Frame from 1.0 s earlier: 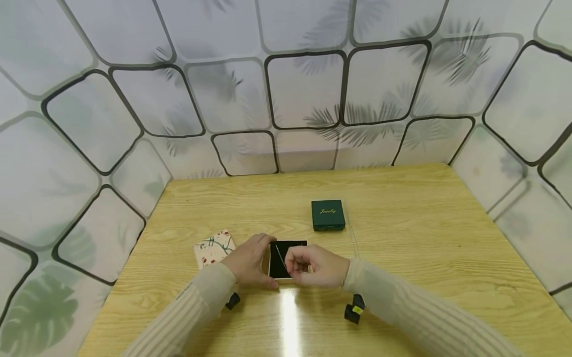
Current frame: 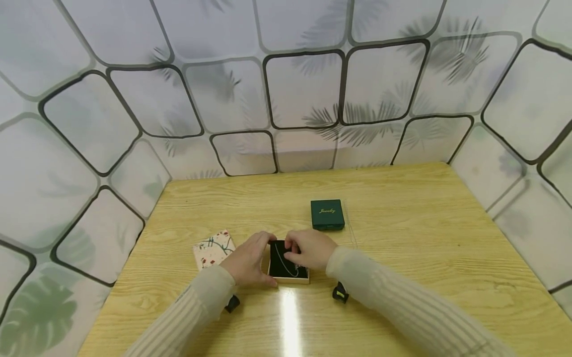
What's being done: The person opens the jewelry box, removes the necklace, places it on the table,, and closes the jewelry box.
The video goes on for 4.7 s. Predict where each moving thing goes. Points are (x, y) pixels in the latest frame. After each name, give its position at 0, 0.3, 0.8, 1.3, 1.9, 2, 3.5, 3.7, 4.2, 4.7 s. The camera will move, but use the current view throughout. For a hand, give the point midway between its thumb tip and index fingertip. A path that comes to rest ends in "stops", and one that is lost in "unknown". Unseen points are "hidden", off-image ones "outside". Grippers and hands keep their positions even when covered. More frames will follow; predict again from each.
thin necklace with silver pendant: (289, 266) (288, 264) (283, 256) (278, 248) (297, 266) (297, 265) (297, 258) (300, 253) (302, 249) (304, 250)
left hand: (278, 260) (278, 261) (278, 261) (279, 261) (279, 260) (279, 260) (278, 247) (279, 248) (282, 250) (297, 243)
right hand: (286, 253) (282, 259) (285, 259) (285, 253) (282, 239) (283, 239) (283, 220) (284, 218) (293, 214) (298, 218)

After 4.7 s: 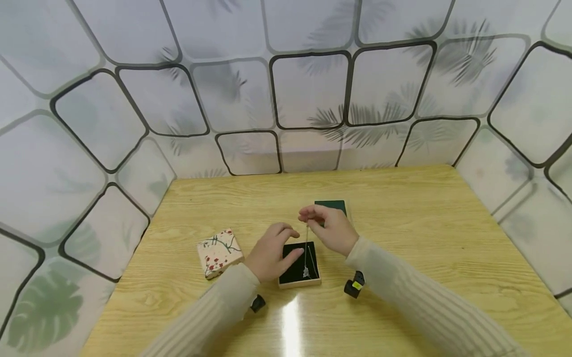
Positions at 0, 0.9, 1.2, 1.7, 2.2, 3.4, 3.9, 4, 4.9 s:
pink jewelry box base with black insert: (299, 264) (299, 263) (299, 263) (300, 263) (300, 263) (290, 270) (286, 270) (287, 270) (280, 271)
thin necklace with silver pendant: (307, 250) (308, 253) (306, 250) (306, 252) (310, 253) (306, 247) (306, 237) (308, 232) (301, 237)
left hand: (300, 243) (310, 234) (303, 228) (298, 237) (294, 244) (287, 250) (282, 250) (280, 250) (273, 270)
right hand: (302, 218) (302, 221) (308, 217) (307, 223) (307, 219) (305, 212) (302, 205) (302, 203) (295, 213)

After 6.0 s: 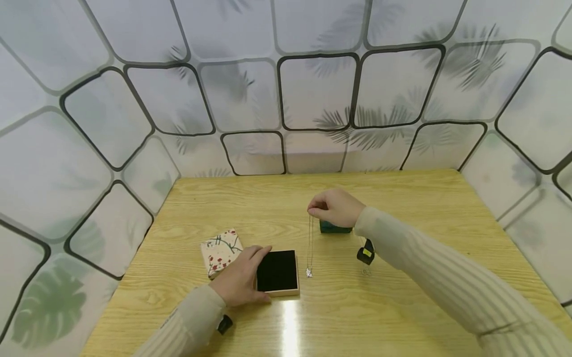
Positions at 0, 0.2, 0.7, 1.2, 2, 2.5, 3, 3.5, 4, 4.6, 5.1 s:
right hand: (308, 214) (306, 210) (308, 209) (309, 205) (307, 200) (310, 198) (319, 227) (305, 263) (297, 261) (300, 256) (297, 247)

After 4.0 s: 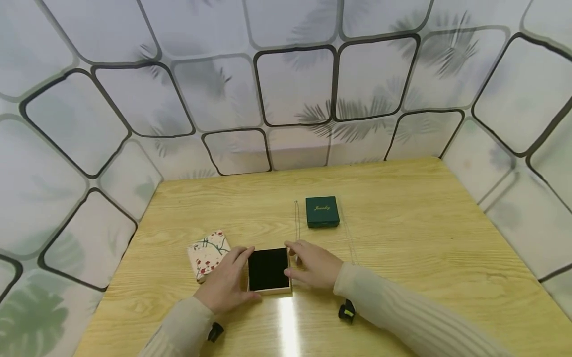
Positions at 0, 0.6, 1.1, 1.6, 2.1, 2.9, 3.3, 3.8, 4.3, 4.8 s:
left hand: (259, 270) (263, 266) (264, 266) (265, 268) (267, 269) (275, 286) (275, 285) (231, 255) (218, 253) (220, 252)
right hand: (284, 258) (287, 253) (284, 244) (282, 248) (284, 252) (286, 256) stops

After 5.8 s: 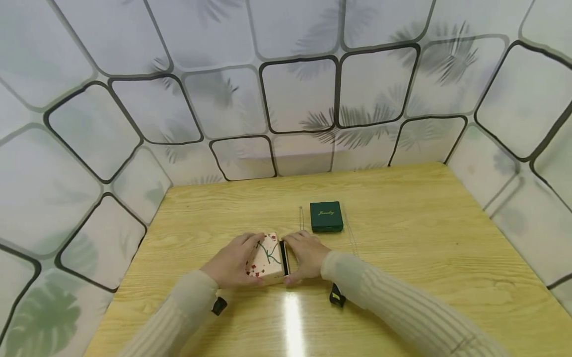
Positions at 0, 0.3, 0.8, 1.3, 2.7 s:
floral jewelry box lid: (264, 257) (269, 258) (271, 259) (269, 261) (277, 224)
left hand: (265, 257) (270, 258) (270, 259) (262, 262) (272, 226)

